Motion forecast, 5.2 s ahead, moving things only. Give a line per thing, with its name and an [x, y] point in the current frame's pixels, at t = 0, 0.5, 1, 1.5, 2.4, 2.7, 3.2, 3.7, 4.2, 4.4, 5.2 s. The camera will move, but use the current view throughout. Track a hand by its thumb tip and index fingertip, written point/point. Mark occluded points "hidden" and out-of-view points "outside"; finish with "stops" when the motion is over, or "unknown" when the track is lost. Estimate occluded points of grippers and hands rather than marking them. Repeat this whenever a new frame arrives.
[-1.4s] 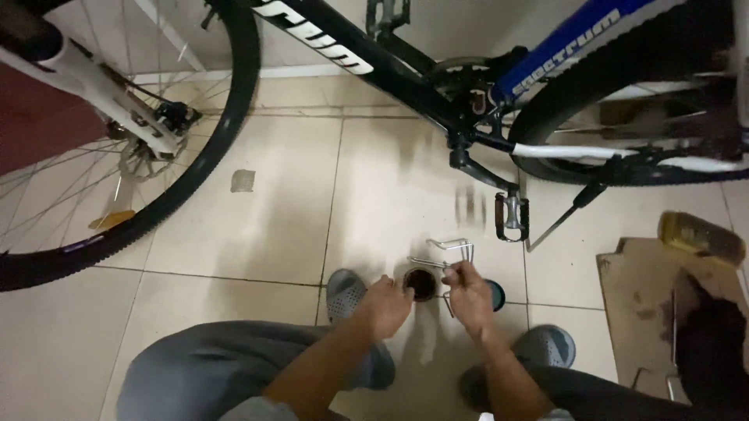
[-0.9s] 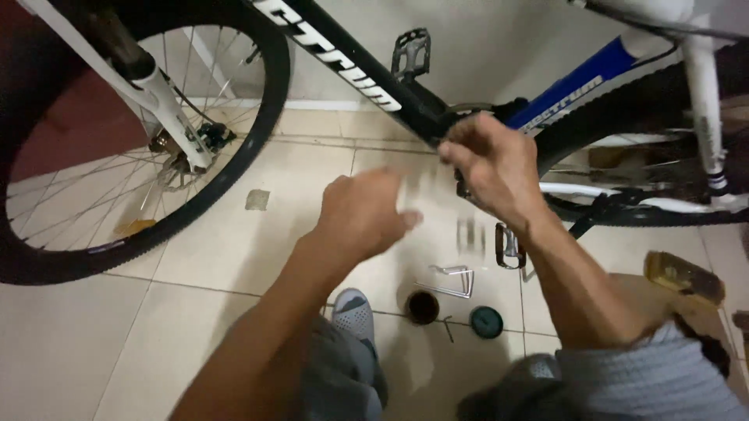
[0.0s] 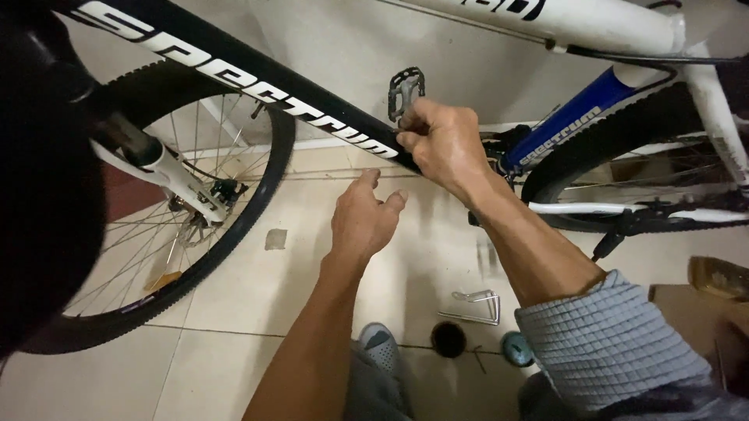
left hand: [400, 195]/[375, 173] [410, 197]/[384, 178] [415, 204]/[388, 183] [414, 208]/[391, 185] [418, 214]/[394, 189] [422, 216]/[397, 191] [424, 218]/[402, 193] [423, 221]/[402, 194] [426, 223]/[404, 195] stops
right hand: [402, 138]/[401, 127] [396, 136]/[390, 126] [387, 136]/[395, 130] [393, 125]/[400, 130] [391, 120]/[400, 117] [392, 119]/[403, 133] [392, 118]/[401, 131] [393, 122]/[399, 126] stops

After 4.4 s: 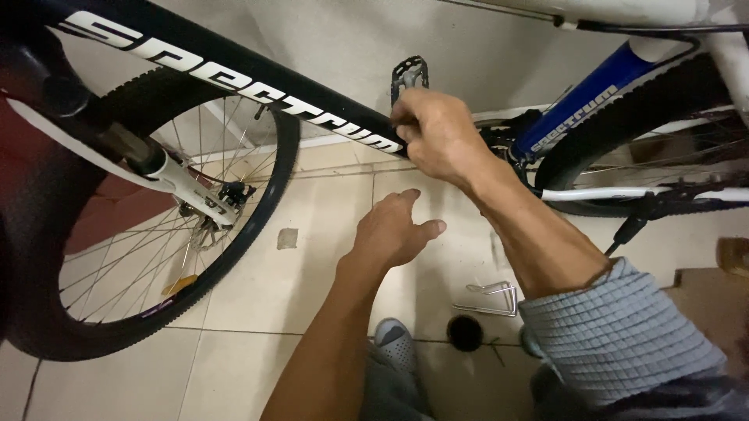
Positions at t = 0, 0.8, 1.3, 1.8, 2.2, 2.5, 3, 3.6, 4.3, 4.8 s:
small dark bolt: hidden hidden hidden [407, 110] [410, 139] [420, 144] [440, 145] [445, 150] [434, 153] [438, 155]
left hand: [435, 223]/[413, 194] [438, 226]/[415, 196] [440, 226]/[416, 196] [420, 202]/[410, 182] [411, 157]/[394, 134] [426, 159]/[411, 137] [446, 157]/[436, 138] [432, 154]/[433, 143] [428, 158]/[433, 154] [427, 161]/[433, 158]
right hand: [396, 124]/[397, 120] [398, 122]/[397, 117] [397, 120]/[401, 119] [414, 112]/[409, 102] [413, 135]/[409, 139] [424, 143]/[419, 153] [441, 145]/[435, 158] [446, 166]/[456, 133] [456, 177]/[438, 157] [478, 168]/[456, 155]

